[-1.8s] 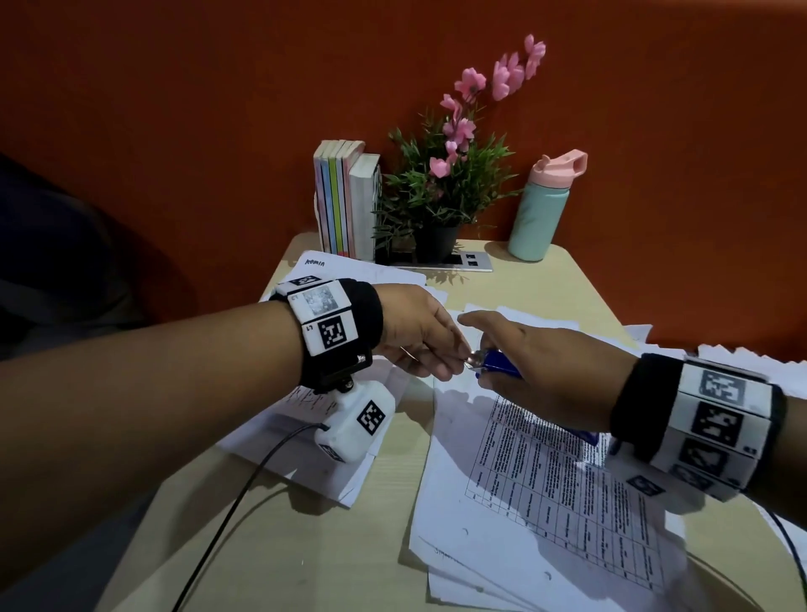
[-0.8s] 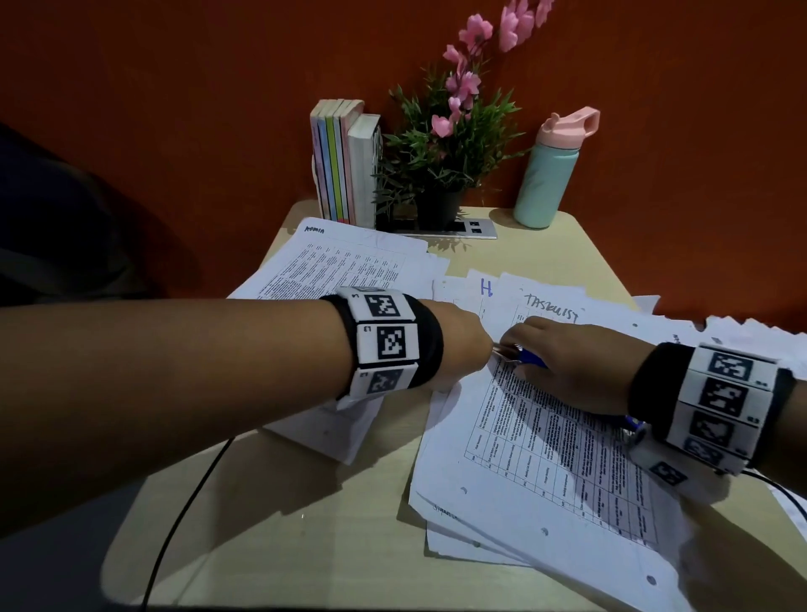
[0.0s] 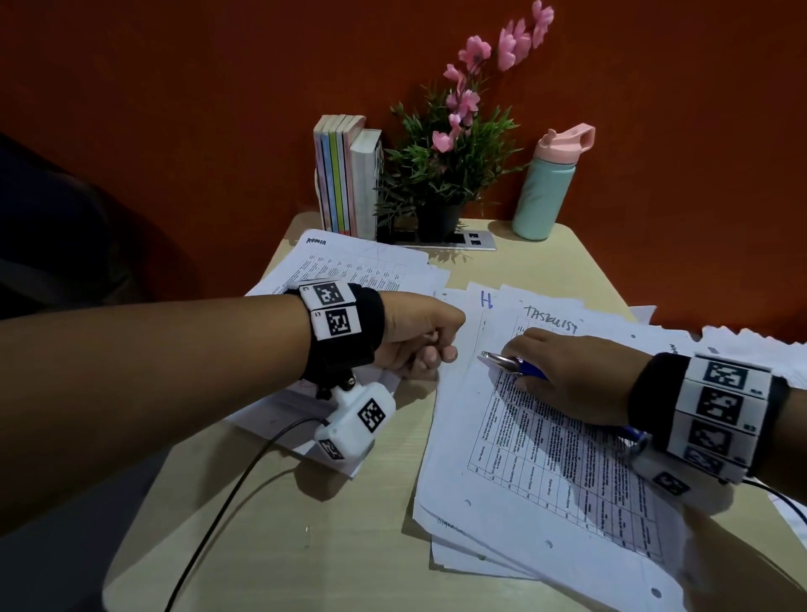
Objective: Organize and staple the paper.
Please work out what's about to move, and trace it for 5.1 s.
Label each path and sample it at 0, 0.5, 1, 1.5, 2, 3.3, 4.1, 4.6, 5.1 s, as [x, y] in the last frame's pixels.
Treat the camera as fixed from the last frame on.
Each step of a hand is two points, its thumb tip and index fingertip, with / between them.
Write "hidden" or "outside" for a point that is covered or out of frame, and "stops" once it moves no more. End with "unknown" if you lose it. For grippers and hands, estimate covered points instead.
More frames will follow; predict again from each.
blue stapler: [565, 391] [557, 390] [542, 397] [516, 409] [475, 429] stops
left hand: [446, 346]/[443, 333] [443, 329]/[438, 336] [408, 347]/[421, 362] [367, 352]/[379, 369] [349, 341]/[360, 359] [360, 339]/[366, 370] [360, 329]/[362, 364] [360, 313]/[360, 361] [361, 313]/[359, 361]
right hand: [512, 379]/[507, 362] [508, 379]/[493, 362] [504, 392]/[492, 374] [341, 509]/[332, 513] [291, 539]/[304, 534] [323, 516]/[317, 484] [325, 510]/[330, 502] [341, 520]/[346, 501] [320, 514]/[320, 521]

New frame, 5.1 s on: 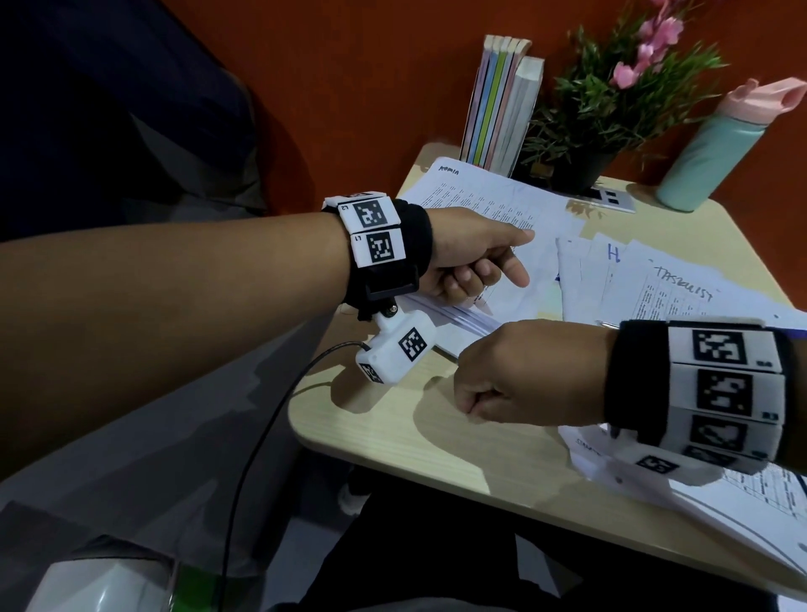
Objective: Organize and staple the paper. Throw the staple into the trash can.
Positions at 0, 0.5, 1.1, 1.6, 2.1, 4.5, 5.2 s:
left hand: [526, 236]/[514, 282] [526, 237]/[513, 289] [506, 338]/[493, 334] [477, 395]/[477, 394] [471, 319]/[463, 327] unknown
right hand: [469, 404]/[465, 411] [468, 405]/[475, 408] [537, 371]/[535, 377] [527, 373]/[545, 375] [565, 352]/[575, 363] unknown

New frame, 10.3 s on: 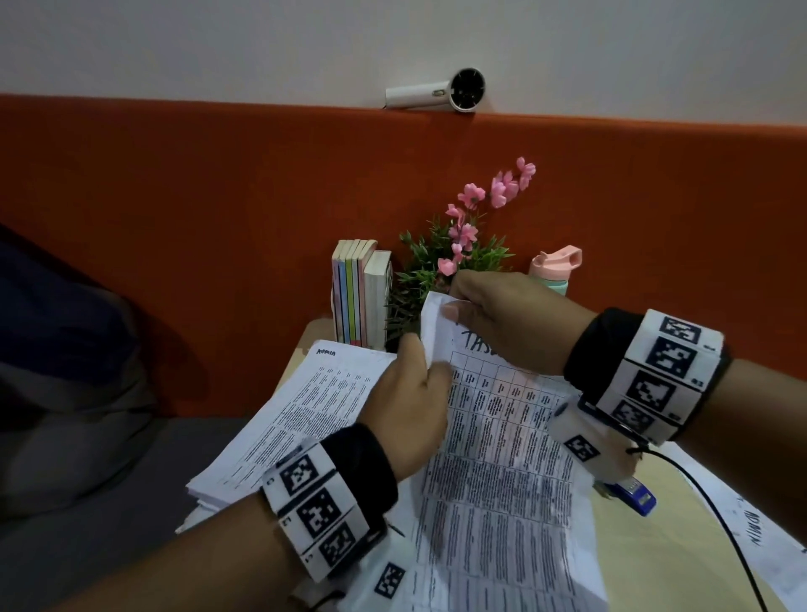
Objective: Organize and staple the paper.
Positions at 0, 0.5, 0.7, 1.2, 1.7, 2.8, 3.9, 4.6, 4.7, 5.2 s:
blue stapler: [629, 491] [629, 491] [629, 491] [629, 491] [584, 417] [528, 309] [520, 294] [586, 452] [578, 456] [561, 476]
bunch of printed sheets headed TASKLIST: [502, 467] [504, 473] [513, 477] [470, 481] [465, 486] [512, 496] [504, 496] [340, 439] [339, 443] [352, 456]
left hand: [446, 349]/[440, 357] [426, 342]/[424, 359] [423, 348]/[421, 359] [395, 369]/[397, 391] [394, 375]/[389, 394] [447, 371]/[457, 391] [434, 382]/[420, 410] [312, 344]/[309, 351] [320, 350]/[308, 360] [319, 404]/[298, 404]
right hand: [444, 307]/[466, 317] [458, 323]/[479, 336] [467, 328]/[490, 342] [578, 347]/[590, 368] [586, 409]/[590, 402] [542, 230]/[528, 258] [544, 219]/[527, 246] [525, 419]/[550, 429] [522, 428]/[539, 430] [494, 435]/[495, 418]

